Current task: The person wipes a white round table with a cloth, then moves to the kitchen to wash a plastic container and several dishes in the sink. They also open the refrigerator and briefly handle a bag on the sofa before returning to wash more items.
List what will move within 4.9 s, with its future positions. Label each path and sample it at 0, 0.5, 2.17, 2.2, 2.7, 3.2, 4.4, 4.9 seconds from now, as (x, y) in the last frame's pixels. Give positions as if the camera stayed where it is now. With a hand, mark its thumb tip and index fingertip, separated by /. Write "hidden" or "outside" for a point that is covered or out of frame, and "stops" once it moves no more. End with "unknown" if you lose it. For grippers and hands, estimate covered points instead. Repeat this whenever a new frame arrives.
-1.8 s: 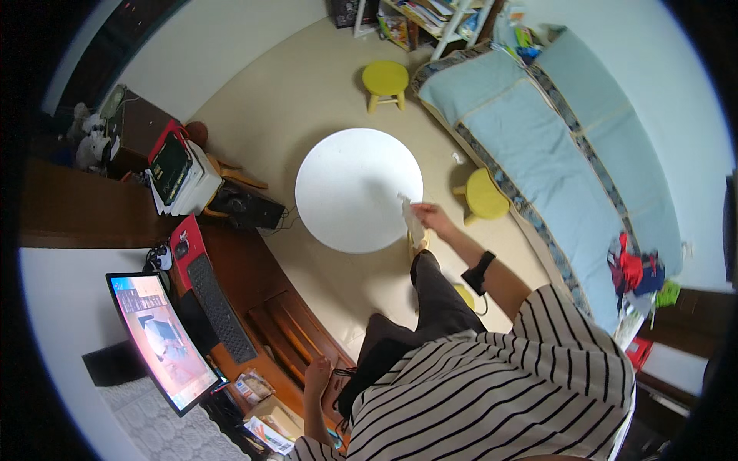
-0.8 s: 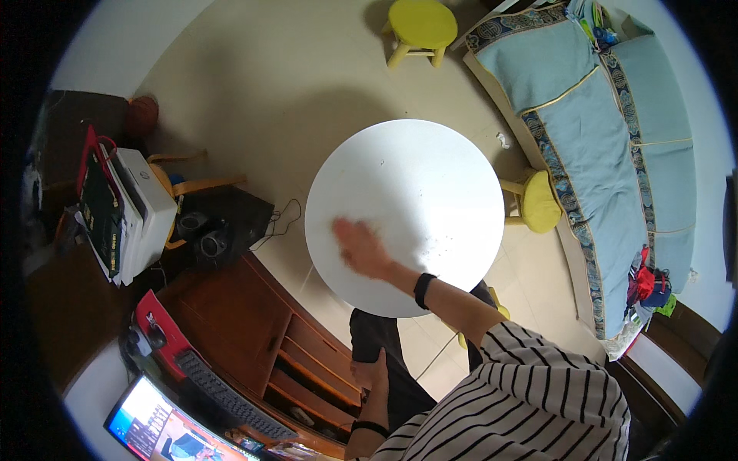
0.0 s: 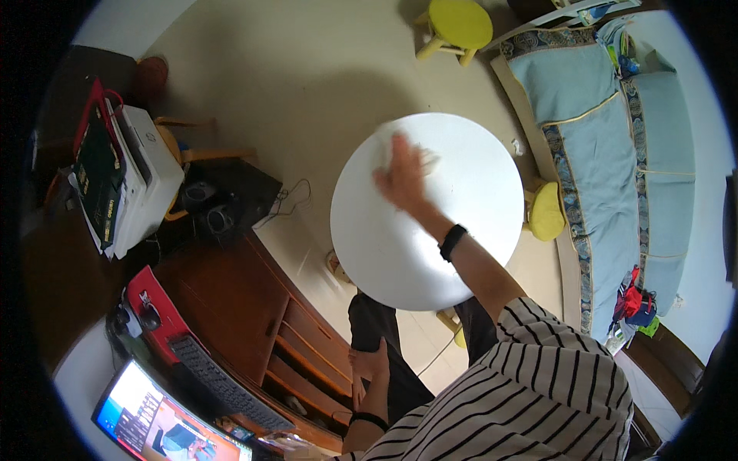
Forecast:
white cleaning cloth: (408, 156) (485, 147) (468, 183) (468, 183) (436, 169) (368, 278) (447, 216) (478, 133)
right hand: (379, 175)/(392, 143) (467, 161)/(484, 135) (465, 205)/(474, 176) (466, 205)/(477, 175) (428, 191)/(417, 172) (386, 302)/(361, 295) (416, 234)/(428, 205) (453, 143)/(463, 121)

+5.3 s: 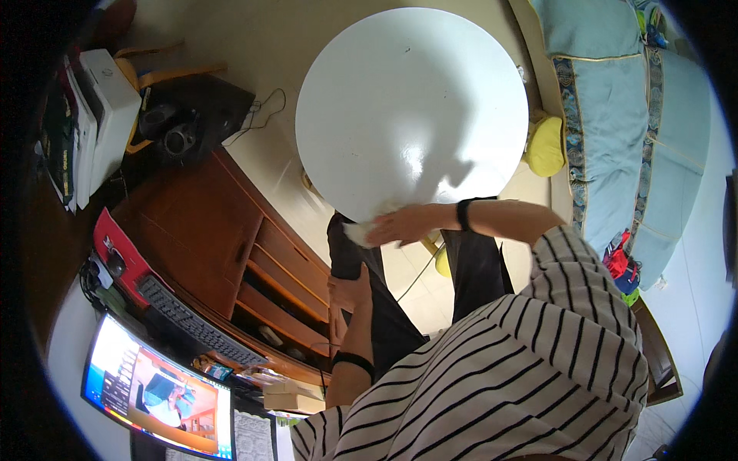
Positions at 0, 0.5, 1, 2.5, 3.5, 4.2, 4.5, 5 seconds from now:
white cleaning cloth: (367, 229) (481, 73) (348, 107) (521, 113) (426, 161) (420, 164) (429, 141) (374, 220)
right hand: (398, 250)/(370, 246) (462, 104)/(469, 77) (334, 133)/(319, 113) (513, 133)/(515, 117) (421, 203)/(404, 191) (433, 185)/(432, 180) (447, 139)/(441, 132) (375, 231)/(376, 221)

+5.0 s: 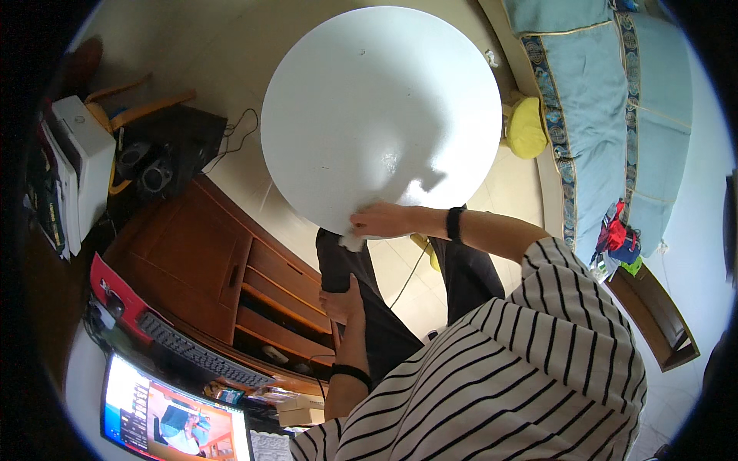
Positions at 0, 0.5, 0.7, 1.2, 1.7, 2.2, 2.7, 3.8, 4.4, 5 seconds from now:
white cleaning cloth: (356, 230) (453, 147) (403, 236) (399, 231) (447, 167) (478, 130) (445, 132) (453, 128) (410, 154) (409, 155)
right hand: (359, 241)/(359, 230) (461, 157)/(460, 159) (416, 237)/(414, 235) (412, 239)/(409, 233) (458, 183)/(469, 171) (479, 139)/(480, 137) (443, 153)/(447, 140) (445, 128)/(459, 128) (408, 166)/(419, 156) (406, 164)/(420, 155)

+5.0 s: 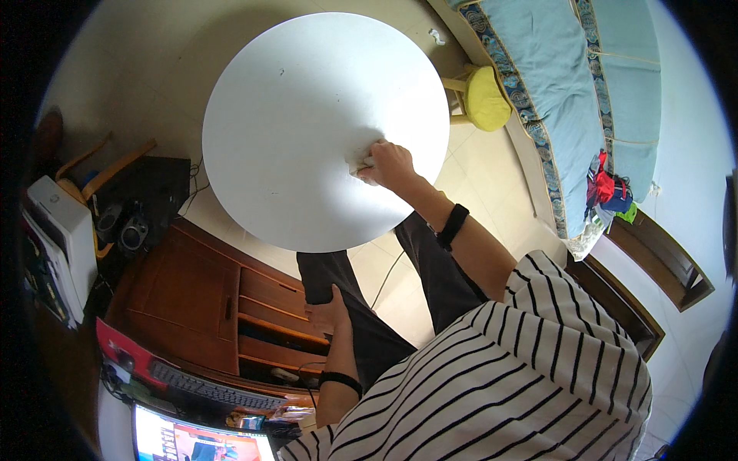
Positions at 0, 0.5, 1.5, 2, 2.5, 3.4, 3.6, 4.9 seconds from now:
white cleaning cloth: (364, 165) (413, 103) (377, 171) (376, 176) (375, 174) (377, 150) (282, 170) (349, 214)
right hand: (363, 176)/(376, 162) (416, 112)/(417, 100) (368, 173)/(380, 169) (367, 170)/(377, 167) (370, 167)/(376, 160) (367, 159)/(367, 148) (291, 179)/(282, 172) (350, 226)/(343, 225)

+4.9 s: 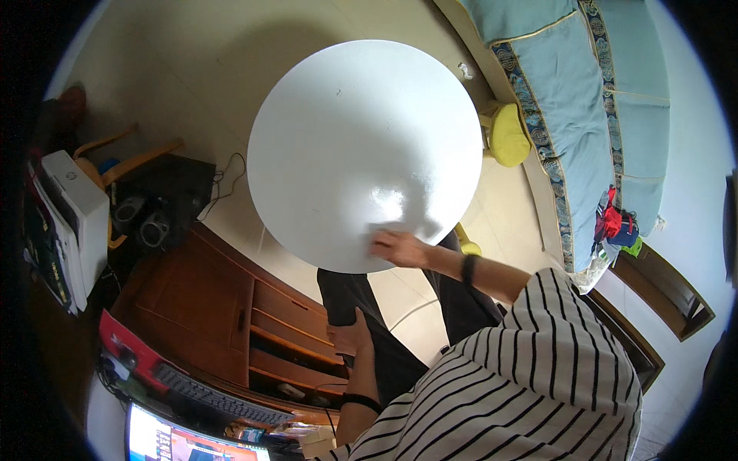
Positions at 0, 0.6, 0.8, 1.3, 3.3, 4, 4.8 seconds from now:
white cleaning cloth: (379, 242) (483, 122) (480, 118) (404, 21) (473, 395) (516, 426) (485, 450)
white round table: (364, 156) (364, 156) (366, 161) (254, 117) hidden hidden (165, 183)
left hand: (356, 311)/(329, 328) (347, 297)/(318, 311) (298, 229)/(296, 228) (193, 212)/(207, 210) (581, 318)/(575, 302) (546, 373)/(544, 363) (489, 450)/(486, 449)
right hand: (379, 254)/(372, 252) (478, 116)/(481, 117) (475, 109)/(471, 111) (378, 13)/(389, 30) (479, 397)/(472, 390) (514, 431)/(517, 423) (482, 454)/(486, 449)

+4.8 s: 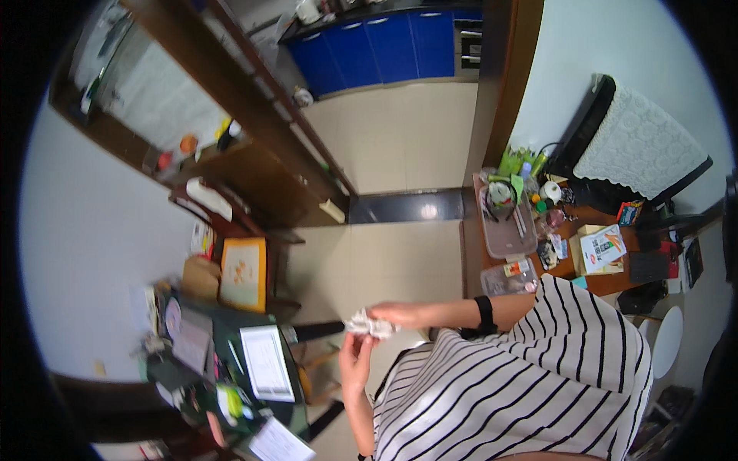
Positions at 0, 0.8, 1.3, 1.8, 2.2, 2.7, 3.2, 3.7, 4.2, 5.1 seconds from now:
white cleaning cloth: (369, 326) (353, 109) (376, 40) (432, 21) (494, 15) (535, 9) (557, 26) (570, 39) stops
left hand: (369, 339)/(368, 331) (345, 108)/(350, 111) (371, 37)/(375, 41) (430, 15)/(433, 19) (489, 11)/(493, 13) (532, 4)/(535, 8) (560, 22)/(561, 28) (571, 36)/(573, 39) stops
right hand: (365, 311)/(351, 323) (357, 98)/(351, 105) (381, 39)/(379, 44) (441, 23)/(439, 23) (507, 18)/(503, 20) (546, 13)/(547, 13) (595, 49)/(599, 51) (577, 37)/(575, 40) (567, 34)/(565, 38) (570, 41)/(573, 45)

